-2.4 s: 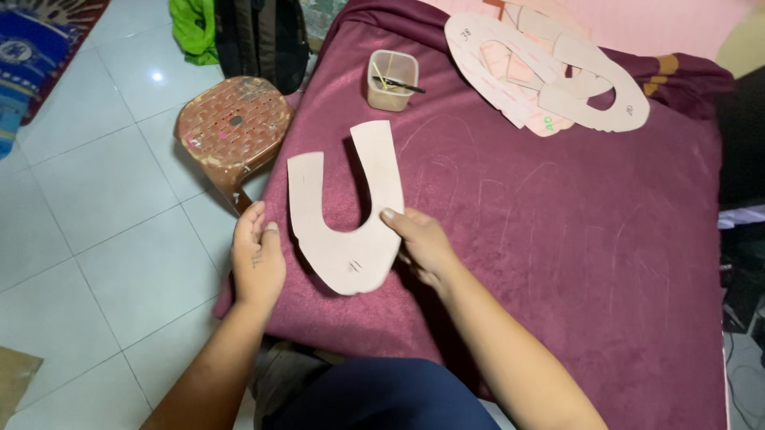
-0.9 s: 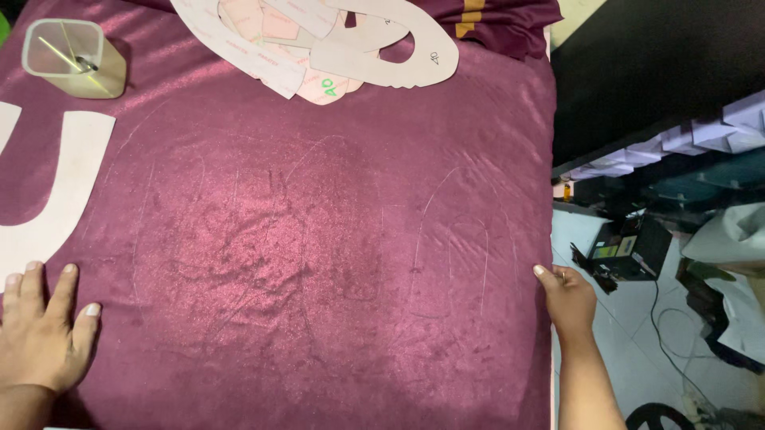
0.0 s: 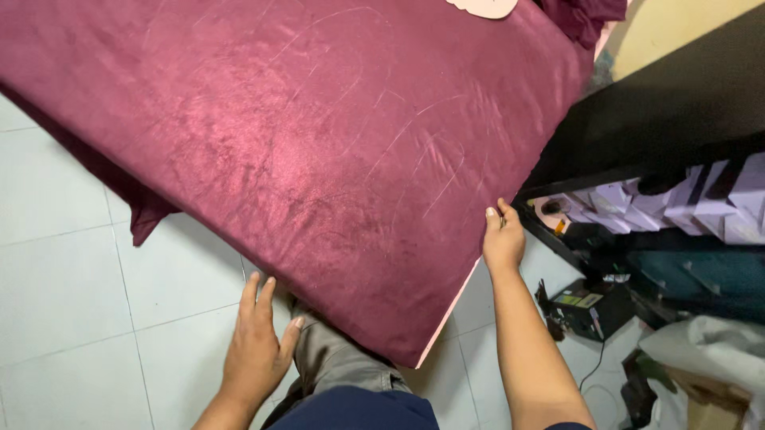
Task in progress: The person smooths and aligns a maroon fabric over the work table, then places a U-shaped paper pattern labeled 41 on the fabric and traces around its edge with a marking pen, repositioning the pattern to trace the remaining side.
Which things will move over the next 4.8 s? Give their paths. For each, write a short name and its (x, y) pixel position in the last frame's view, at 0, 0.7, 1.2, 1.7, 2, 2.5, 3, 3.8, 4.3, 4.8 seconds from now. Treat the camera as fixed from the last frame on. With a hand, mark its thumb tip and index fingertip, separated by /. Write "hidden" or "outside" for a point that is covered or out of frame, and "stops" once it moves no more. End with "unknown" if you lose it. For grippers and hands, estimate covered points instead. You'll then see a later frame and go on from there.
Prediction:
maroon fabric: (329, 143) (346, 131) (350, 129) (352, 117) (345, 119) (327, 122) (317, 119) (273, 63) (276, 47) (268, 65)
thin gold marking pen: (501, 219) (534, 164) (553, 84) hidden hidden hidden hidden outside outside outside
U-shaped paper pattern labeled 40: (490, 7) (490, 7) (490, 7) (490, 7) (490, 7) (490, 7) (490, 7) (490, 7) outside outside
left hand: (301, 320)/(270, 281) (343, 348)/(347, 351) (347, 366)/(334, 369) (352, 381)/(331, 392) (359, 398)/(337, 408) (363, 390)/(344, 399) (355, 388)/(343, 402) (299, 247)/(258, 255) (311, 262)/(293, 275) (301, 290)/(307, 293)
right hand: (490, 209)/(501, 200) (508, 162)/(529, 148) (522, 99)/(566, 52) (543, 77)/(547, 76) (551, 80)/(556, 82) (542, 83)/(549, 84) (540, 96)/(551, 97) (475, 3)/outside outside/(453, 14) outside

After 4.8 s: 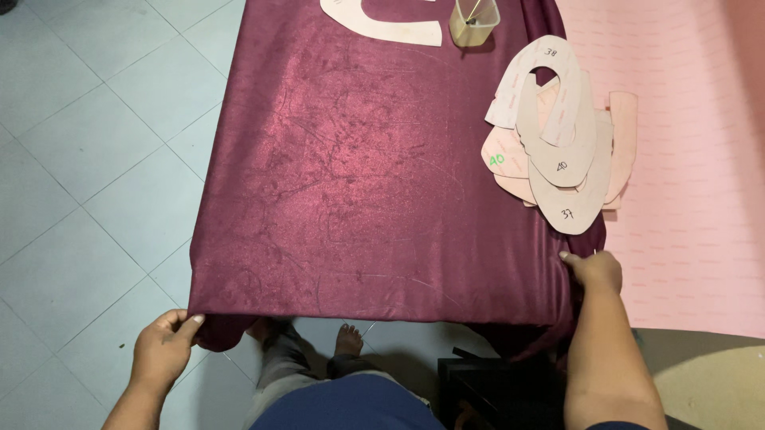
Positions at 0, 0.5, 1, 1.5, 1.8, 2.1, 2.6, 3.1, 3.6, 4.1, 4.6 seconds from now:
maroon fabric: (382, 167) (389, 166) (388, 152) (388, 141) (387, 124) (387, 124) (393, 119) (391, 125) (398, 123) stops
thin gold marking pen: (597, 277) (632, 287) (631, 299) (613, 276) (602, 263) (590, 248) (617, 174) (599, 209) (613, 228) (619, 225) (622, 229)
stack of paper shoe patterns: (558, 137) (558, 137) (558, 137) (573, 169) (573, 167) (566, 156) (586, 97) (597, 84) stops
U-shaped paper pattern labeled 40: (561, 159) (561, 159) (561, 159) (561, 159) (579, 172) (565, 170) (584, 112) (596, 111) stops
left hand: (201, 316)/(204, 322) (190, 341)/(189, 354) (218, 337)/(207, 344) (224, 305)/(201, 285) (234, 280)/(203, 262) (236, 277)/(207, 262) (240, 249)/(234, 241) (232, 256)/(229, 267) (235, 273)/(230, 285) (246, 276)/(236, 290) (248, 278)/(238, 293)
right hand: (559, 252)/(599, 257) (604, 283)/(623, 286) (601, 291)/(621, 298) (594, 250)/(583, 261) (585, 240)/(600, 264) (570, 227)/(575, 234) (597, 149)/(595, 167) (576, 204)/(599, 209) (584, 216)/(608, 224) (590, 212)/(607, 228) (592, 217)/(608, 235)

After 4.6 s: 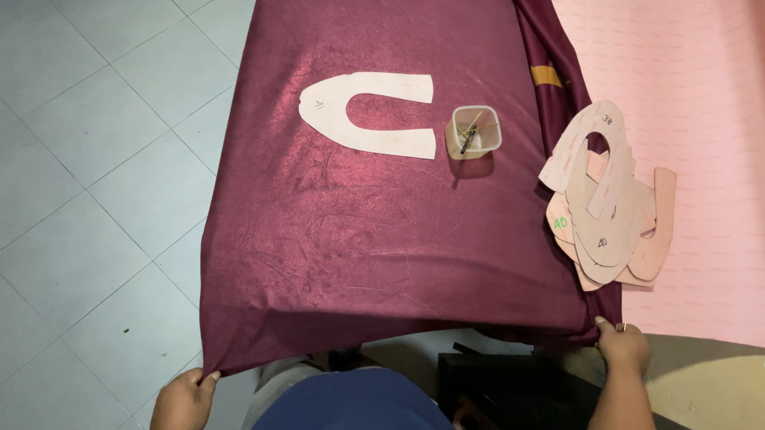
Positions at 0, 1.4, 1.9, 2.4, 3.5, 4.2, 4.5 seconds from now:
U-shaped paper pattern labeled 41: (335, 109) (335, 109) (335, 109) (335, 109) (348, 117) (341, 132) (338, 131)
maroon fabric: (394, 185) (389, 76) stops
thin gold marking pen: (624, 327) (428, 220) (422, 221) (410, 240) (351, 211) (357, 218) (351, 218)
left hand: (220, 368)/(209, 384) (102, 317)/(98, 311) (103, 210)/(104, 200) (185, 99)/(197, 87) (358, 118)/(388, 120) (335, 104)/(370, 103) (332, 74)/(363, 71)
right hand: (592, 309)/(609, 329) (408, 214)/(436, 211) (401, 209)/(434, 212) (402, 224)/(426, 235) (353, 193)/(379, 205) (358, 191)/(372, 213) (350, 192)/(363, 210)

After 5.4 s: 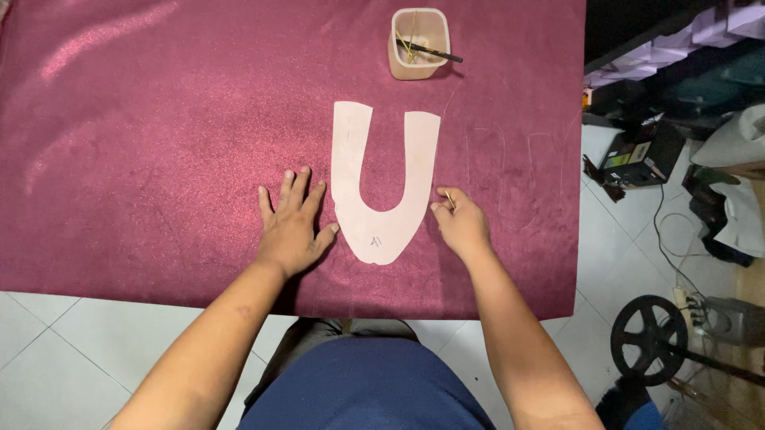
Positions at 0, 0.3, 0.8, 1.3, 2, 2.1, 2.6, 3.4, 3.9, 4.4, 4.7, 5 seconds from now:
left hand: (336, 227)/(321, 183) (330, 215)/(333, 182) (316, 211)/(335, 182) (324, 214)/(332, 186) (335, 222)/(330, 187) (335, 222)/(330, 188) (327, 217)/(331, 187) (342, 232)/(329, 189) (340, 235)/(328, 190) stops
right hand: (432, 205)/(437, 189) (431, 202)/(431, 177) (428, 207)/(424, 179) (429, 209)/(425, 183) (429, 212)/(428, 181) (429, 212)/(428, 182) (424, 220)/(430, 183) (422, 222)/(430, 185) (435, 216)/(431, 186) stops

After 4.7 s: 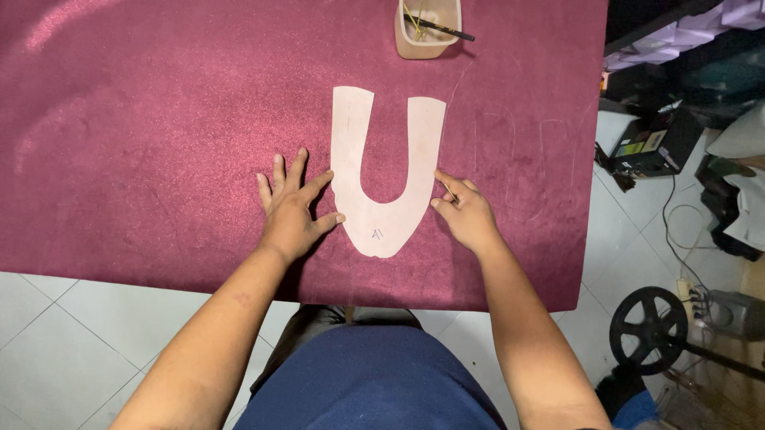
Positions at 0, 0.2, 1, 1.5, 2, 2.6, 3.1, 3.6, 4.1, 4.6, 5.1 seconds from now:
thin gold marking pen: (452, 193) (452, 194) (453, 192) (386, 187) (340, 207) (336, 184) (336, 172) (336, 110) (337, 87) (340, 79) (361, 86)
left hand: (342, 222)/(332, 174) (344, 222)/(332, 176) (344, 227)/(353, 208) (382, 240)/(363, 202) (370, 248)/(369, 237) (365, 250)/(364, 237) (369, 234)/(366, 222) (352, 205)/(352, 173) (343, 192)/(346, 149) (347, 174)/(353, 144) (345, 175)/(351, 127)
right hand: (435, 204)/(438, 173) (436, 205)/(438, 173) (437, 204)/(442, 171) (387, 172)/(379, 173) (339, 206)/(339, 204) (333, 189)/(336, 188) (330, 170)/(333, 169) (332, 112)/(334, 111) (333, 85)/(334, 84) (333, 75)/(335, 75) (357, 87)/(357, 84)

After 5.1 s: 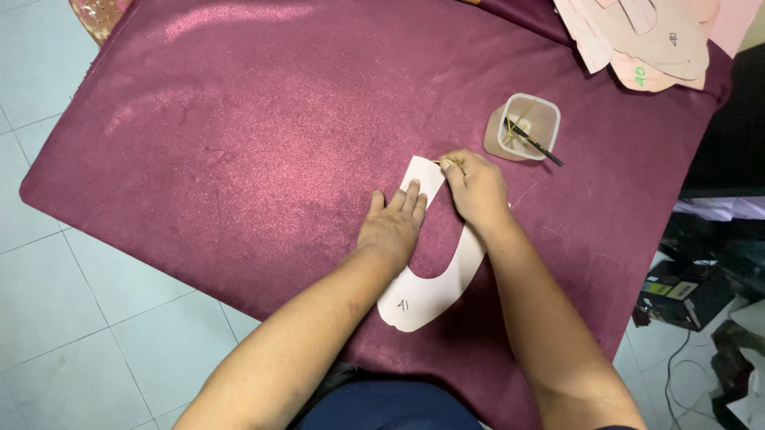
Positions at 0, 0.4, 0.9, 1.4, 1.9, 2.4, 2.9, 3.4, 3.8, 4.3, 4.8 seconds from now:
thin gold marking pen: (448, 162) (461, 172) (461, 178) (465, 169) (429, 236) (426, 261) (440, 280) (452, 280) (466, 270) (422, 270) (475, 241)
left hand: (400, 233)/(422, 192) (392, 236)/(422, 193) (387, 273)/(424, 193) (390, 277)/(424, 193) (391, 277)/(425, 195) (393, 276)/(425, 195) (393, 272)/(418, 204) (394, 272)/(419, 203) (393, 272)/(419, 203) (395, 275)/(420, 204) (407, 238)/(416, 213)
right hand: (445, 162)/(445, 159) (457, 170)/(457, 169) (454, 181)/(454, 178) (464, 166)/(464, 163) (425, 240)/(425, 233) (421, 262)/(416, 254) (433, 279)/(430, 276) (452, 279)/(451, 277) (466, 266)/(467, 264) (422, 274)/(422, 268) (474, 239)/(476, 237)

